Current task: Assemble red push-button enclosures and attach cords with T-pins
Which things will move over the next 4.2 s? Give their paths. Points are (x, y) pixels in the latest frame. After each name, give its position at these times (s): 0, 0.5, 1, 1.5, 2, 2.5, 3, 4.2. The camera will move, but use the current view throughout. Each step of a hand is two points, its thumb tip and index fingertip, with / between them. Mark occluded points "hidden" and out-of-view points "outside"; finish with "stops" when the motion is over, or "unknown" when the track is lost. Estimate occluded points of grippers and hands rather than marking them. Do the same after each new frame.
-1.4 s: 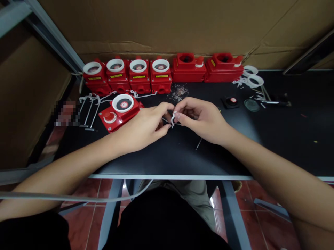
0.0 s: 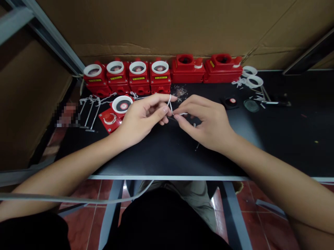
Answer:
white cord: (171, 108) (172, 105) (172, 103) (173, 102) (169, 106) (168, 108) (176, 113) (175, 109)
metal T-pin: (183, 121) (173, 121) (173, 121) (172, 120) (171, 120) (180, 125) (182, 128) (177, 133)
left hand: (171, 110)/(177, 101) (179, 109)/(175, 111) (178, 106)/(176, 109) (175, 105)/(176, 113) (165, 106)/(161, 102) (167, 117)/(162, 122) (167, 122)/(168, 127) (173, 115)/(178, 114)
right hand: (176, 116)/(171, 119) (174, 119)/(170, 122) (171, 120)/(168, 120) (163, 118)/(164, 122) (162, 117)/(167, 117) (164, 118)/(169, 115) (177, 104)/(182, 106) (169, 117)/(172, 120)

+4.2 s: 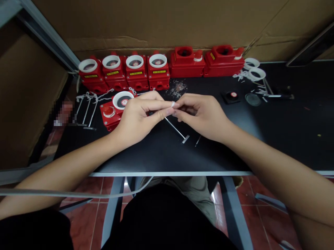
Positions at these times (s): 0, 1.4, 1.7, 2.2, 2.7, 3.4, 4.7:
white cord: (173, 105) (173, 104) (176, 105) (172, 110) (172, 116) (173, 117) (172, 113)
left hand: (172, 110)/(176, 110) (174, 110)/(163, 115) (174, 116)/(169, 122) (168, 109)/(172, 111) (172, 122)/(168, 126) (175, 121)/(169, 122) (179, 116)/(169, 115)
right hand: (168, 113)/(171, 116) (181, 105)/(182, 108) (182, 100)/(182, 103) (177, 115)/(172, 120) (167, 123)/(173, 120) (169, 123)/(176, 118) (168, 120)/(172, 120)

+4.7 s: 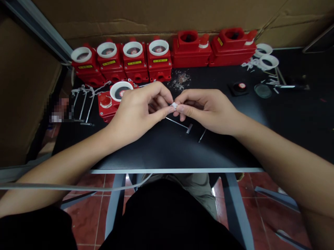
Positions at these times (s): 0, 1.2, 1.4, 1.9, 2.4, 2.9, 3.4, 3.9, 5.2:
left hand: (182, 109)/(171, 109) (175, 109)/(172, 112) (176, 109)/(172, 110) (177, 109)/(172, 110) (173, 110)/(170, 112) (171, 111)/(167, 112) (169, 112)/(166, 111) (170, 112)/(167, 110) (168, 110)/(167, 111)
right hand: (170, 114)/(174, 115) (169, 114)/(179, 110) (168, 118)/(178, 112) (169, 114)/(183, 110) (174, 113)/(186, 107) (176, 109)/(187, 105) (172, 112)/(183, 105) (175, 110)/(185, 102) (173, 107)/(181, 106)

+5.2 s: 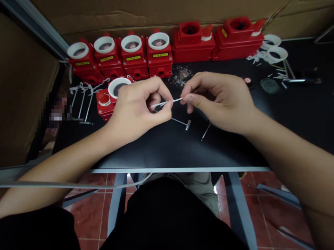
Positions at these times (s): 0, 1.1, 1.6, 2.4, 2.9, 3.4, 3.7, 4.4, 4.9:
red push-button enclosure with white ring: (112, 98) (112, 98) (112, 98) (130, 106) (147, 115) (149, 116) (131, 119) (159, 113) (163, 110)
white cord: (172, 101) (174, 99) (157, 120) (167, 106) (167, 114) (168, 122) (153, 125) (164, 140) (167, 139)
metal T-pin: (178, 122) (178, 121) (173, 120) (197, 109) (185, 104) (186, 115) (182, 119) (187, 124) (190, 125)
left hand: (169, 107)/(168, 108) (164, 105)/(165, 108) (141, 89)/(148, 80) (120, 111)/(136, 96) (130, 116)/(156, 125) (156, 119)/(155, 105) (130, 118)/(133, 106) (150, 129)/(166, 95) (116, 96)/(118, 95)
right hand: (174, 104)/(182, 103) (179, 93)/(187, 96) (182, 102)/(184, 99) (206, 118)/(213, 118) (184, 107)/(180, 110) (177, 119)/(177, 119) (175, 121)/(172, 118) (184, 126)/(185, 126) (186, 117)/(188, 119)

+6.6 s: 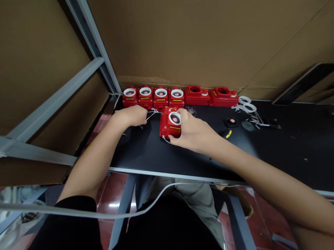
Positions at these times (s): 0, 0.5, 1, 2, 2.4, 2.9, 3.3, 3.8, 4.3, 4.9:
red push-button enclosure with white ring: (172, 123) (177, 121) (179, 119) stops
white cord: (166, 140) (178, 142) (163, 143) (164, 131) (164, 126) stops
metal T-pin: hidden hidden (176, 163) (141, 134) hidden hidden hidden hidden hidden hidden
red enclosure cover with round opening: (197, 93) (197, 93) (197, 93) (197, 93) (197, 93) (196, 93) (198, 96) (198, 95) (200, 104) (221, 105)
red enclosure base with black switch: (197, 102) (197, 102) (197, 102) (197, 102) (197, 102) (195, 101) (195, 104) (196, 103) (196, 114) (207, 108)
left hand: (143, 122)/(143, 124) (169, 135)/(168, 118) (171, 122)/(171, 103) (157, 101)/(156, 91) (171, 134)/(180, 118) (173, 128)/(178, 118) (173, 126)/(177, 118) (173, 127)/(177, 119) (173, 127)/(177, 118) (181, 128)/(187, 118)
right hand: (170, 137)/(175, 116) (180, 138)/(187, 124) (163, 145)/(161, 140) (144, 134)/(144, 137) (206, 116)/(205, 120) (203, 106)/(204, 90) (200, 106)/(203, 94) (196, 105)/(204, 90) (194, 115)/(203, 101) (224, 115)/(213, 103)

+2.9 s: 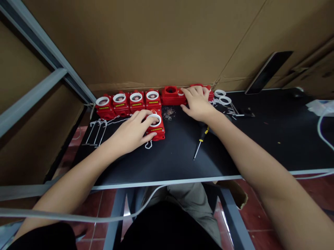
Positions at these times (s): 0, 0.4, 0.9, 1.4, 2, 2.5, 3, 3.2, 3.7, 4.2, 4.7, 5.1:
red enclosure cover with round opening: (174, 94) (176, 96) (176, 95) (178, 105) (193, 105) (185, 138) (181, 152) (178, 153) (175, 154) (176, 152) (174, 149) (171, 143)
red enclosure base with black switch: (174, 102) (174, 105) (175, 104) (177, 115) (179, 110) stops
white plastic ring: (225, 100) (225, 100) (225, 100) (225, 100) (225, 100) (225, 100) (225, 100) (225, 100) (225, 100) (234, 92) (195, 116) (185, 130)
left hand: (154, 133)/(157, 123) (153, 132)/(156, 122) (153, 132)/(156, 123) (153, 132)/(156, 123) (158, 133)/(162, 123) (171, 156)/(174, 144) (162, 150)/(174, 146) (160, 149)/(176, 147) (171, 173)/(166, 154) (167, 166)/(172, 153) (169, 163)/(174, 149) (165, 153)/(169, 148)
right hand: (182, 105)/(181, 90) (179, 107)/(180, 94) (175, 105)/(180, 90) (174, 116)/(181, 101) (196, 115)/(187, 103) (190, 151)/(178, 132) (187, 158)/(174, 140) (194, 145)/(179, 136) (220, 102)/(225, 96) (227, 94)/(231, 90) (194, 124)/(187, 114) (185, 141)/(176, 127)

